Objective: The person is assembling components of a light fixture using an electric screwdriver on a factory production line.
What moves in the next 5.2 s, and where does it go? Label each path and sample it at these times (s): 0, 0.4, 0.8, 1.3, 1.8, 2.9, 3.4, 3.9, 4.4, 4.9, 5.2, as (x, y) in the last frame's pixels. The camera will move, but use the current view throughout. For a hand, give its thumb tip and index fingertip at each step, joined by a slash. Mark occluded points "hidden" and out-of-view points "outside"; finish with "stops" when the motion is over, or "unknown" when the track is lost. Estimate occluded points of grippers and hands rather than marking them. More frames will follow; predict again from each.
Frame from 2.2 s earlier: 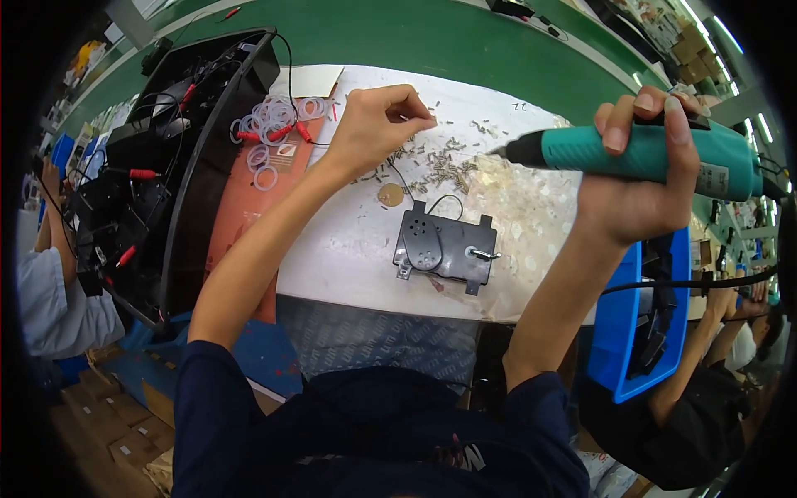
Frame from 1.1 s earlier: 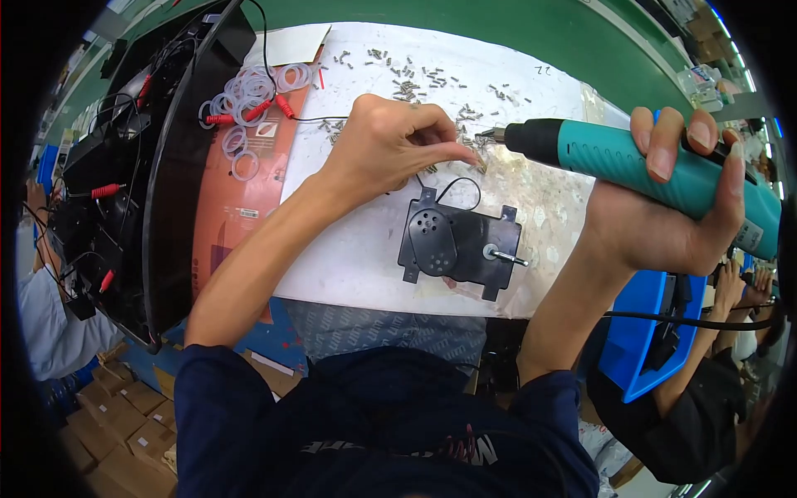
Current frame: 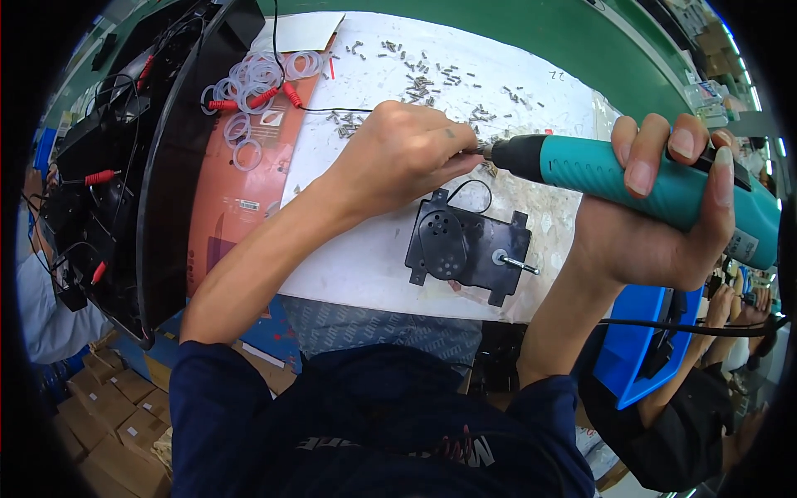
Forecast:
teal electric screwdriver: (629, 178) (624, 197) (665, 261) (632, 207) (624, 194) (630, 176) (611, 178) (571, 123) (643, 422) (594, 462) (613, 423)
black motor box with cable: (468, 248) (468, 248) (468, 248) (473, 248) (469, 245) (468, 245) (470, 246) (470, 249) (466, 271) stops
small metal screw: (471, 151) (463, 155) (494, 213) (477, 269) (488, 268) (476, 259) hidden hidden hidden hidden hidden
left hand: (471, 159)/(461, 149) (473, 165)/(462, 153) (484, 148)/(471, 139) (421, 283)/(411, 278) (423, 284)/(408, 286) (419, 279)/(408, 286) (425, 279)/(414, 285) (435, 279)/(420, 285) (400, 276)/(410, 297) (400, 281)/(406, 332) (388, 265)/(420, 270)
right hand: (731, 200)/(720, 140) (720, 218)/(714, 154) unknown

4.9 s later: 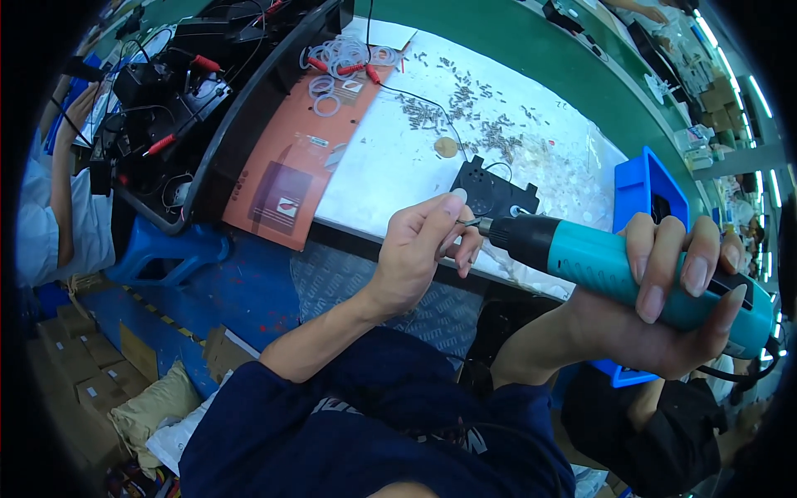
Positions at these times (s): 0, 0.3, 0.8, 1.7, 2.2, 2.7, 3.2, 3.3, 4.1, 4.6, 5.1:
teal electric screwdriver: (623, 270) (623, 238) (516, 134) (511, 131) (613, 186) (636, 227) (663, 258) (649, 252) (635, 264) (542, 152) (511, 130)
black motor box with cable: (494, 197) (494, 197) (489, 209) (484, 207) (492, 216) (492, 216) (492, 216) (492, 216) (492, 216) (480, 208) (492, 208)
left hand: (450, 191)/(444, 243) (445, 174)/(459, 198) (455, 222)/(470, 181) (461, 217)/(471, 180) (444, 182)/(460, 176) (463, 202)/(473, 185) (393, 135)/(444, 137) (411, 140)/(465, 145) (433, 152)/(491, 148) (447, 204)/(485, 164) (455, 199)/(491, 175)
right hand: (735, 325)/(733, 258) (748, 276)/(735, 205) (542, 58)/(518, 35) (529, 56)/(512, 37) (780, 213)/(746, 155) unknown

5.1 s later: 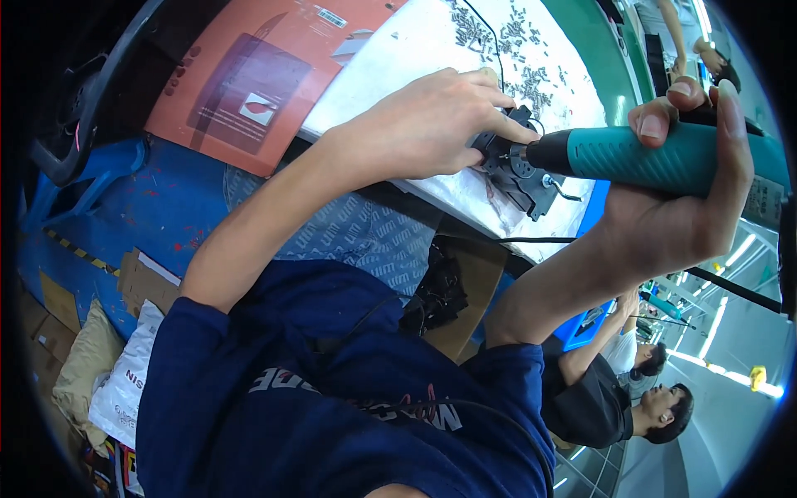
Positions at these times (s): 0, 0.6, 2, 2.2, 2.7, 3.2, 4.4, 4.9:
teal electric screwdriver: (654, 158) (649, 153) (637, 334) (617, 332) (615, 284) (610, 267) (607, 298) (606, 309)
left hand: (473, 141)/(528, 133) (473, 137)/(523, 130) (681, 64)/(686, 45) unknown
right hand: (747, 159)/(719, 94) (725, 126)/(693, 76) (662, 381)/(668, 365) (638, 367)/(644, 350) (637, 310)/(645, 293) (630, 280)/(644, 264) (626, 300)/(630, 282) (618, 306)/(639, 289)

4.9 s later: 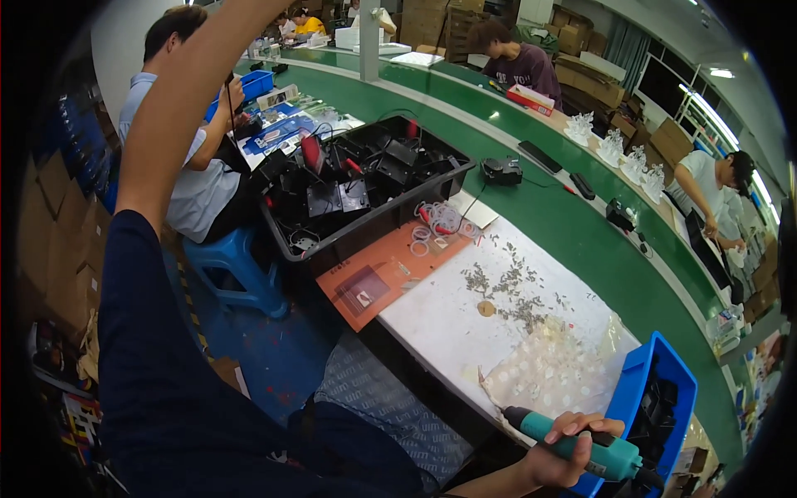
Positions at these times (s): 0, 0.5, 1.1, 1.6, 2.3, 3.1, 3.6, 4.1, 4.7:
teal electric screwdriver: (570, 442) (576, 456) (571, 460) (564, 432) (562, 429) (470, 378) (471, 363) (484, 355) (481, 361)
right hand: (583, 437)/(609, 417) (611, 488)/(625, 466) (605, 483)/(619, 460) (597, 458)/(614, 432) (555, 428)/(577, 412) (459, 378)/(497, 339) (466, 365)/(510, 323) (476, 358)/(517, 319) (478, 373)/(499, 329)

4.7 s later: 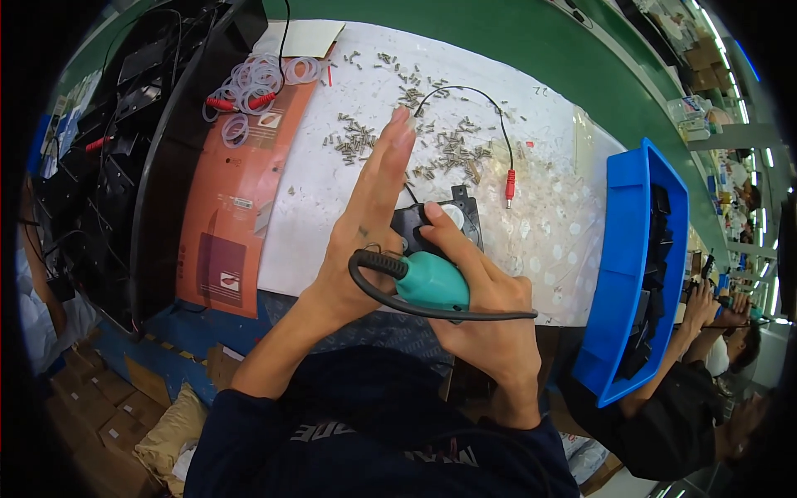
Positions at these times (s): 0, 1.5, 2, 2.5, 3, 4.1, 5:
teal electric screwdriver: (431, 284) (514, 360) (517, 354) (524, 353) (589, 391) (624, 358) (620, 378)
translucent rubber ring: (446, 218) (467, 232) (467, 232) (467, 232) (467, 232) (467, 232) hidden
left hand: (405, 211)/(403, 123) (255, 213)/(264, 189) (258, 180)/(260, 157) (260, 196)/(257, 180) (211, 320)/(201, 305) unknown
right hand: (434, 295)/(435, 225) (481, 343)/(517, 302) (485, 346)/(516, 314) (494, 339)/(536, 301) (589, 374)/(640, 319) (624, 338)/(669, 285) (609, 365)/(653, 315)

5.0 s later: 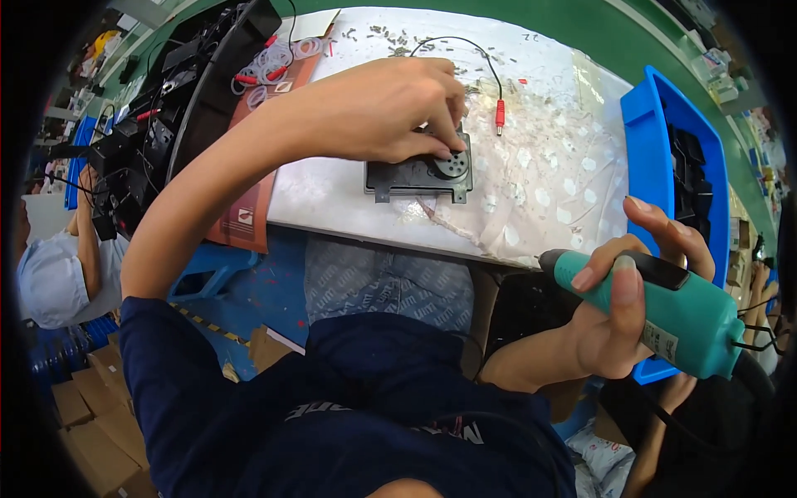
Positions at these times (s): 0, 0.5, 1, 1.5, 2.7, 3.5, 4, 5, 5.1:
teal electric screwdriver: (641, 303) (641, 304) (699, 162) (637, 40) (586, 57) (549, 142) (534, 132) (640, 112) (651, 110)
small metal screw: hidden hidden hidden (452, 60) (478, 92) (421, 164) (412, 165) hidden hidden
left hand: (438, 155)/(459, 144) (454, 178)/(458, 148) (451, 74)/(450, 58) (459, 69)/(458, 60) (473, 101)/(489, 65) (474, 143)/(529, 71) (474, 145)/(526, 70) (474, 58)/(487, 50) (474, 68)/(479, 69)

